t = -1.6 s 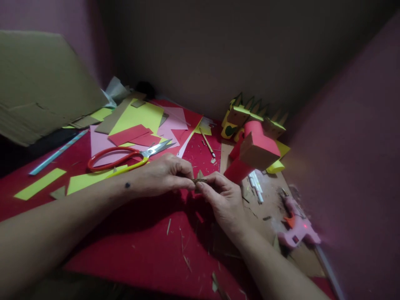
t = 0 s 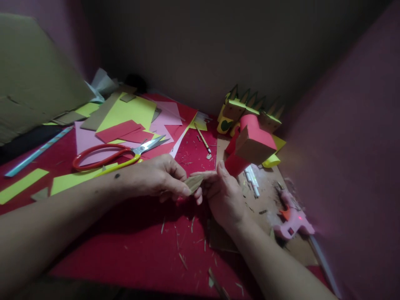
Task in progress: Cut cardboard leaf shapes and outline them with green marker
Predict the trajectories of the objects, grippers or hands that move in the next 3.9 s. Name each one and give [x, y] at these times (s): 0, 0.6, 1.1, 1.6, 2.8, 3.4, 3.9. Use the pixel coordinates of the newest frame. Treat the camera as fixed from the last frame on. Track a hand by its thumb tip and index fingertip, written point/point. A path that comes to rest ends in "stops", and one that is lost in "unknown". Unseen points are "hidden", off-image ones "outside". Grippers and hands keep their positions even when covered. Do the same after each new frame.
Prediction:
brown cardboard leaf shape: [194, 182] [192, 180] [193, 178] [196, 170] [173, 188] stops
left hand: [193, 196]/[183, 202] [193, 192]/[177, 197] [200, 174]/[194, 197] [197, 178]/[188, 184] [174, 186]/[170, 182] [175, 194]/[175, 184] [174, 178]/[169, 174]
right hand: [215, 157]/[190, 184] [190, 180]/[192, 178] [194, 178]/[196, 174] [198, 173]/[198, 171] [195, 186]/[189, 189] [191, 190]/[187, 193] [199, 182]/[193, 185]

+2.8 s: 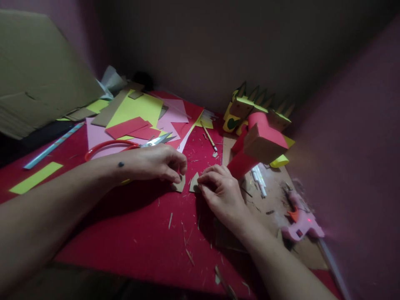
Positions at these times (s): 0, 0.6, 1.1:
left hand: [181, 183]/[176, 179] [182, 191]/[181, 180] [181, 175]/[176, 171]

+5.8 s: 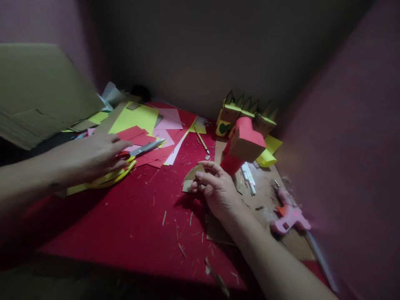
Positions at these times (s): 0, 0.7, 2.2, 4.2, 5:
brown cardboard leaf shape: [193, 173] [167, 186] [171, 181] stops
white marker with green tip: hidden hidden hidden [248, 170] [239, 214]
left hand: [133, 162]/[127, 160] [173, 177]/[170, 181] [168, 145]/[163, 151] [170, 153]/[164, 156] [192, 191]/[202, 172]
right hand: [194, 173]/[202, 166] [185, 193]/[180, 184] [258, 196]/[264, 203] [241, 165]/[245, 161] [258, 245]/[244, 243]

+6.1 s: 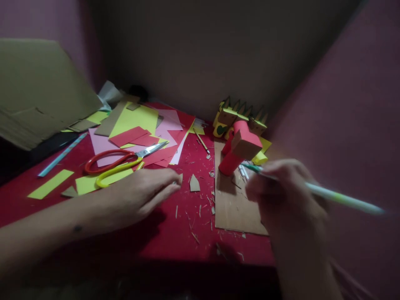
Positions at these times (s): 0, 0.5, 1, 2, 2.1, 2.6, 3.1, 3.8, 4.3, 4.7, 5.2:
white marker with green tip: [312, 189] [224, 175] [219, 179] stops
left hand: [181, 190]/[187, 190] [193, 193]/[192, 188] [195, 192]/[195, 184] [192, 197]/[192, 196] [192, 197]/[192, 196] [184, 193]/[192, 193] [181, 193]/[191, 194] [181, 193]/[194, 190] stops
right hand: [274, 163]/[272, 178] [205, 170]/[207, 172] [199, 174]/[202, 177] [196, 176]/[199, 180] [196, 176]/[198, 180] [197, 176]/[199, 179] [198, 176]/[199, 180] stops

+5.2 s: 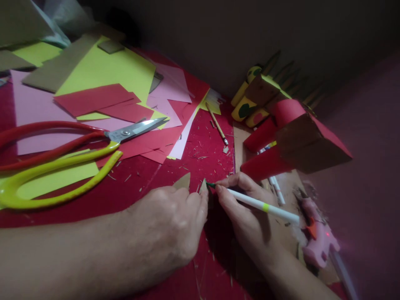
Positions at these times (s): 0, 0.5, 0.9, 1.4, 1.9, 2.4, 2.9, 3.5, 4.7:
white marker with green tip: [252, 202] [252, 201] [254, 202] [256, 201] [257, 204] [256, 203] [258, 203] [261, 203] [262, 208]
right hand: [217, 188]/[218, 196] [217, 187]/[218, 195] [218, 189]/[220, 197] [218, 186]/[218, 193] [220, 189]/[220, 197] [218, 188]/[219, 197] [221, 189]/[222, 197] [221, 187]/[224, 195] [223, 195]/[226, 205]

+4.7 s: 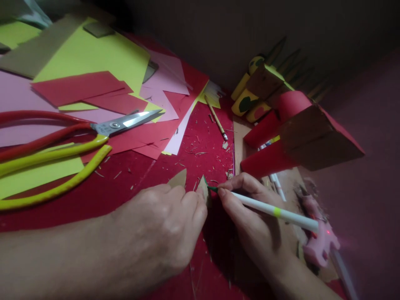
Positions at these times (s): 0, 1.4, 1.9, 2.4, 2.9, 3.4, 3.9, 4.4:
white marker with green tip: [263, 208] [264, 206] [271, 208] [269, 208] [265, 207] [262, 205] [256, 201] [258, 202]
left hand: [189, 209]/[207, 194] [193, 212]/[209, 194] [194, 210]/[209, 193] [195, 209]/[210, 192] [191, 213]/[208, 194] [190, 212]/[199, 202] [191, 214]/[192, 213] [190, 214]/[193, 210]
right hand: [221, 193]/[224, 204] [220, 193]/[225, 204] [226, 195]/[231, 206] [222, 196]/[229, 206] [219, 192]/[224, 201] [218, 189]/[221, 197] [216, 185]/[218, 192] [217, 187]/[218, 194]

